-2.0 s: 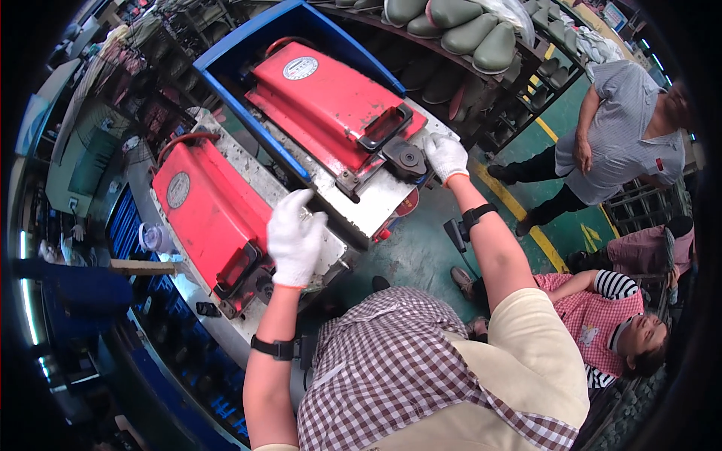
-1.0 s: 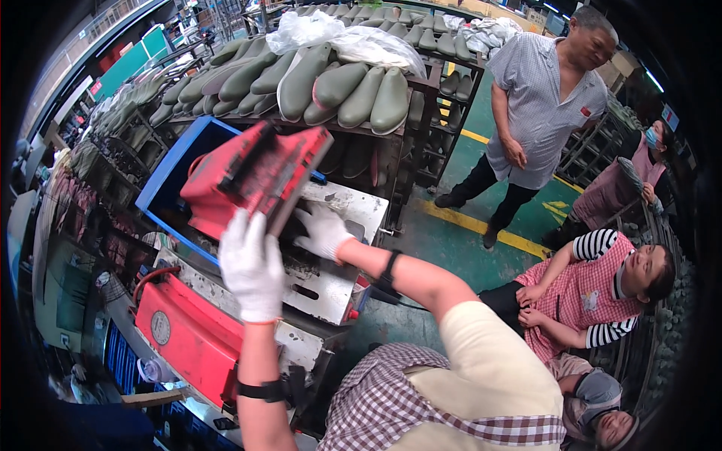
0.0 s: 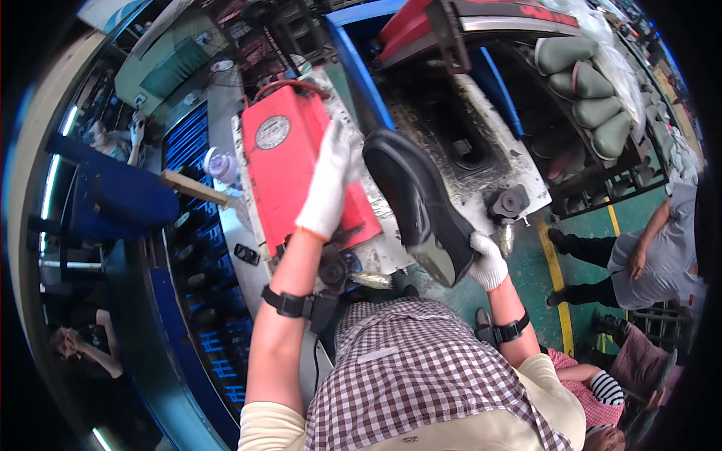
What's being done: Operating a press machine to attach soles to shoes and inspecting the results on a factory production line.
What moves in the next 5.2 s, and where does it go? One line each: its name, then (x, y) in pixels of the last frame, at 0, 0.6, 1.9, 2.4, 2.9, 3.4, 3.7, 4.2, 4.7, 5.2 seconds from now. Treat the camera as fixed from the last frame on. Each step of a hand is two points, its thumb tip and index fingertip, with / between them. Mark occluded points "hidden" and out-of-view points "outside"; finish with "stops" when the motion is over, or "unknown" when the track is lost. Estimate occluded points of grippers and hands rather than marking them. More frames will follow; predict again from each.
black shoe on green last: (417, 205) (331, 277) (263, 324) (251, 345) (224, 343) (215, 335) (216, 330) (216, 330) (216, 330) hidden
black shoe on green last: hidden hidden hidden hidden hidden hidden (257, 421) (263, 426) (278, 344) (368, 200)
left hand: (349, 139)/(346, 120) (306, 269)/(266, 224) (262, 331)/(270, 313) (249, 342)/(251, 341) (228, 338)/(225, 355) (231, 329)/(221, 339) (252, 411)/(258, 419) (263, 424)/(264, 422) (290, 383)/(294, 359) (327, 267)/(298, 227)
right hand: (474, 234)/(444, 215) (400, 254)/(374, 262) (283, 324)/(285, 305) (366, 271)/(348, 255) (375, 271)/(353, 259) (379, 266)/(357, 254) (380, 267)/(357, 253) (377, 267)/(356, 253) (356, 280)/(339, 268) (388, 238)/(391, 192)

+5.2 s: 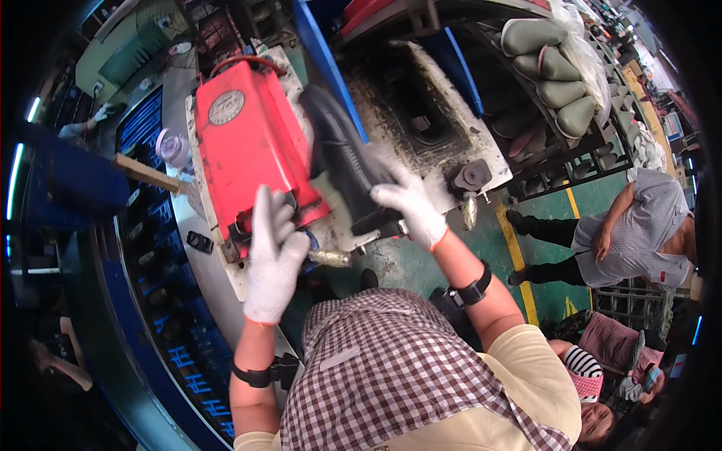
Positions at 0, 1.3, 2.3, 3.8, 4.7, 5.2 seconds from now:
red press lid with blue hood: (429, 14) (481, 6) (411, 88) (402, 88) stops
black shoe on green last: (344, 158) (412, 103) hidden hidden hidden hidden
left hand: (300, 235)/(264, 189) outside (435, 171)/(458, 157) (293, 225)/(279, 219) stops
right hand: (369, 200)/(369, 150) (414, 123)/(429, 90) (502, 197)/(495, 195) (483, 155)/(485, 159) stops

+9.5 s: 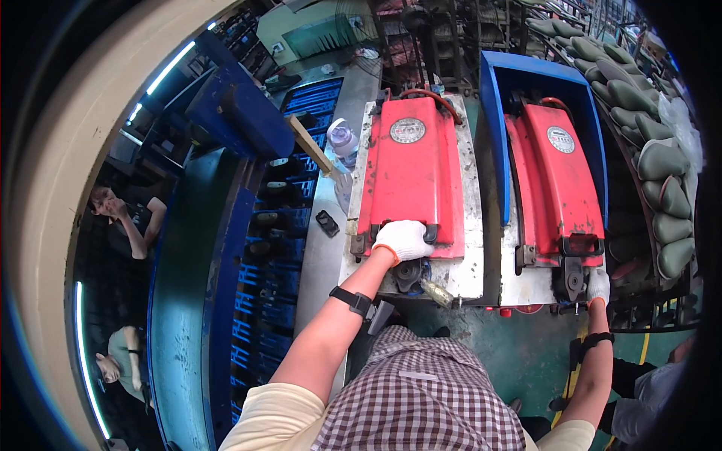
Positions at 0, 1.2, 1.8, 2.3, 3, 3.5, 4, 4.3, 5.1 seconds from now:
red press lid with black handle: (411, 175) (411, 175) (418, 160) (417, 109) (385, 92) stops
black shoe on green last: hidden hidden hidden (410, 158) (429, 272) (436, 294) (427, 301) (371, 278) (276, 293)
left hand: (431, 251)/(416, 243) (434, 245)/(422, 237) (416, 175)/(415, 152) (383, 149)/(383, 119) (409, 264)/(411, 224) (414, 270)/(417, 251) (410, 284)/(412, 247) (336, 249)/(350, 224) (268, 281)/(265, 281)
right hand: (594, 268)/(594, 273) (396, 295)/(402, 310) (420, 259)/(418, 264) (407, 200)/(421, 168) (501, 313)/(478, 285) (501, 323)/(477, 297) (496, 321)/(469, 300) (461, 294)/(434, 271) (392, 274)/(389, 263)

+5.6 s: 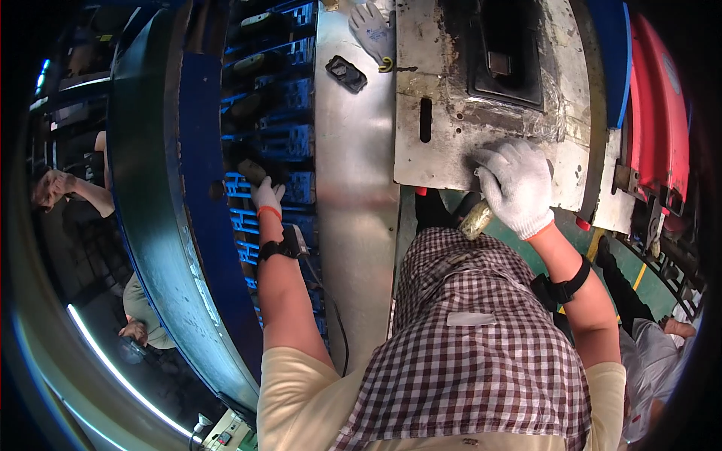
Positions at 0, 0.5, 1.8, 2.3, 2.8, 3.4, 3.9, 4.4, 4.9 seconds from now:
left hand: (268, 174)/(259, 175) (389, 141)/(364, 116) (464, 181)/(446, 136) (470, 184)/(454, 139) (490, 178)/(480, 128) (606, 313)/(633, 285) (388, 197)/(361, 176) (317, 236)/(317, 241) (288, 290)/(286, 308)
right hand: (485, 173)/(484, 158) (484, 172)/(487, 160) (462, 152)/(469, 145) (460, 148)/(468, 143) (468, 154)/(477, 149) (571, 290)/(575, 303) (494, 167)/(500, 159) (501, 159)/(502, 145) (513, 158)/(508, 143)

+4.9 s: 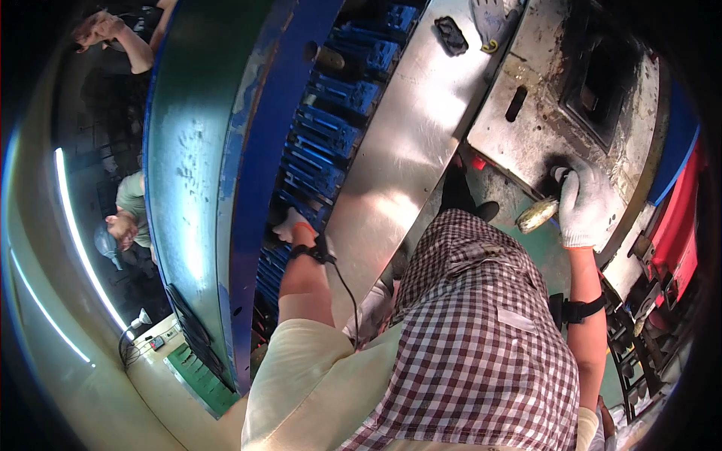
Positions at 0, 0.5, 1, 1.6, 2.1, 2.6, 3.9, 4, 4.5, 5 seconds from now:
red press lid with black handle: hidden hidden hidden hidden hidden (620, 80) (667, 140) stops
black shoe on green last: hidden hidden hidden hidden hidden hidden hidden hidden (668, 209) (666, 231)
black shoe on green last: (282, 220) (269, 215) (564, 106) hidden hidden hidden hidden hidden hidden hidden
left hand: (284, 216)/(273, 233) (274, 218)/(274, 213) (443, 144)/(459, 133) unknown
right hand: (572, 171)/(572, 157) (568, 173)/(569, 163) (504, 155)/(528, 97) (571, 72)/(598, 52) (610, 156)/(609, 142) (522, 235)/(505, 209) (614, 305)/(607, 305) (628, 316)/(627, 313) (661, 213)/(680, 215) (669, 276)/(662, 246)

